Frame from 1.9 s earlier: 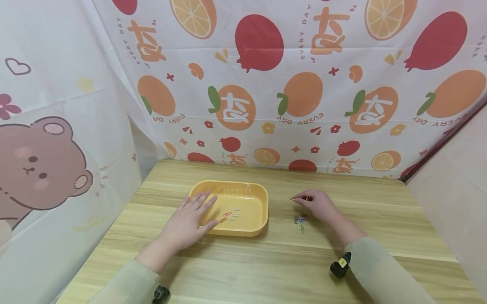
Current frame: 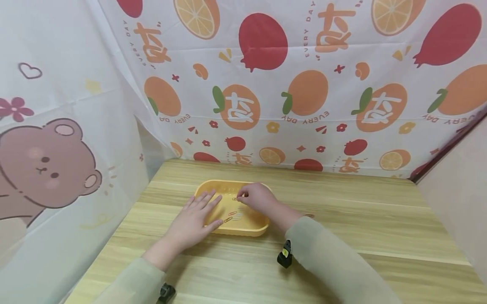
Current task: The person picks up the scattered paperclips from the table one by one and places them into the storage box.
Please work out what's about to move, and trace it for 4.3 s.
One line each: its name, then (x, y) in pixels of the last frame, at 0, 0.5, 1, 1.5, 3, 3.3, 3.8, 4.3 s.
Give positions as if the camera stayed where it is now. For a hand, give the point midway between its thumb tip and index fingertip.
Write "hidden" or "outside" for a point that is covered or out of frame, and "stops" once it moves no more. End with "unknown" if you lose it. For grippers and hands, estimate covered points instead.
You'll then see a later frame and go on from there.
right hand: (224, 201) (223, 209) (220, 210) (219, 206) (274, 207) (293, 214) (300, 217) (301, 214)

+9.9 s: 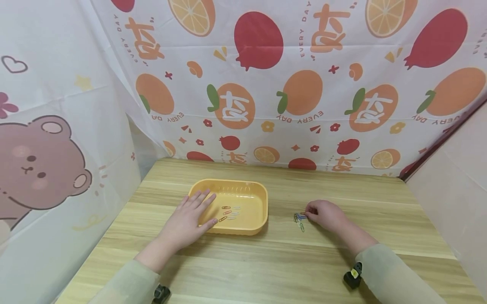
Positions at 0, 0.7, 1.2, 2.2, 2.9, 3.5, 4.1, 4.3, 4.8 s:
red paperclip: (304, 212) (307, 213) (308, 214) (308, 209) (304, 203) (289, 196) (265, 190) (257, 188) (242, 189)
right hand: (294, 216) (298, 216) (299, 217) (296, 210) (292, 205) (277, 198) (253, 191) (246, 190) (229, 191)

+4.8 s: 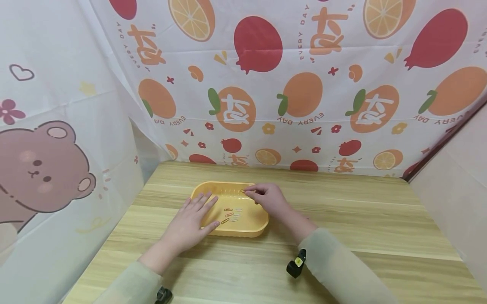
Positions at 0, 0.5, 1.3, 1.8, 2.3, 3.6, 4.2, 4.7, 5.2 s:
red paperclip: (243, 191) (235, 201) (237, 206) (237, 206) hidden (239, 207) stops
right hand: (231, 193) (223, 202) (230, 207) (226, 206) (221, 202) (255, 203) (292, 214) (295, 216) (295, 220)

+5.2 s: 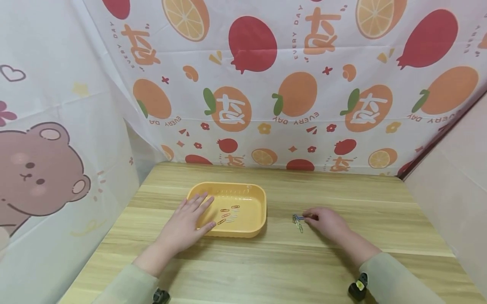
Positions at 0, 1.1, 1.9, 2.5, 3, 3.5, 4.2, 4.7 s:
blue paperclip: (301, 218) (300, 217) (300, 218) (300, 217) (295, 211) (281, 203) (245, 198) (234, 206)
right hand: (291, 219) (290, 220) (290, 221) (291, 219) (283, 214) (268, 205) (233, 199) (222, 208)

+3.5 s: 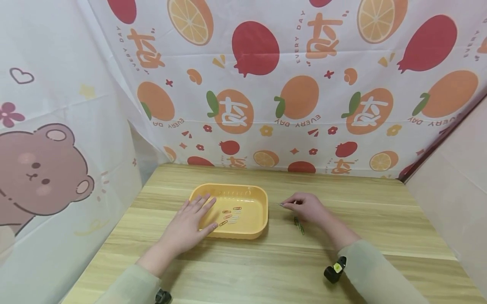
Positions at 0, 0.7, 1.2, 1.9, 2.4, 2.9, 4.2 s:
blue paperclip: (282, 204) (247, 199) (237, 207) (238, 224) stops
right hand: (270, 206) (236, 200) (224, 209) (229, 225) (229, 223) (223, 219) (274, 205)

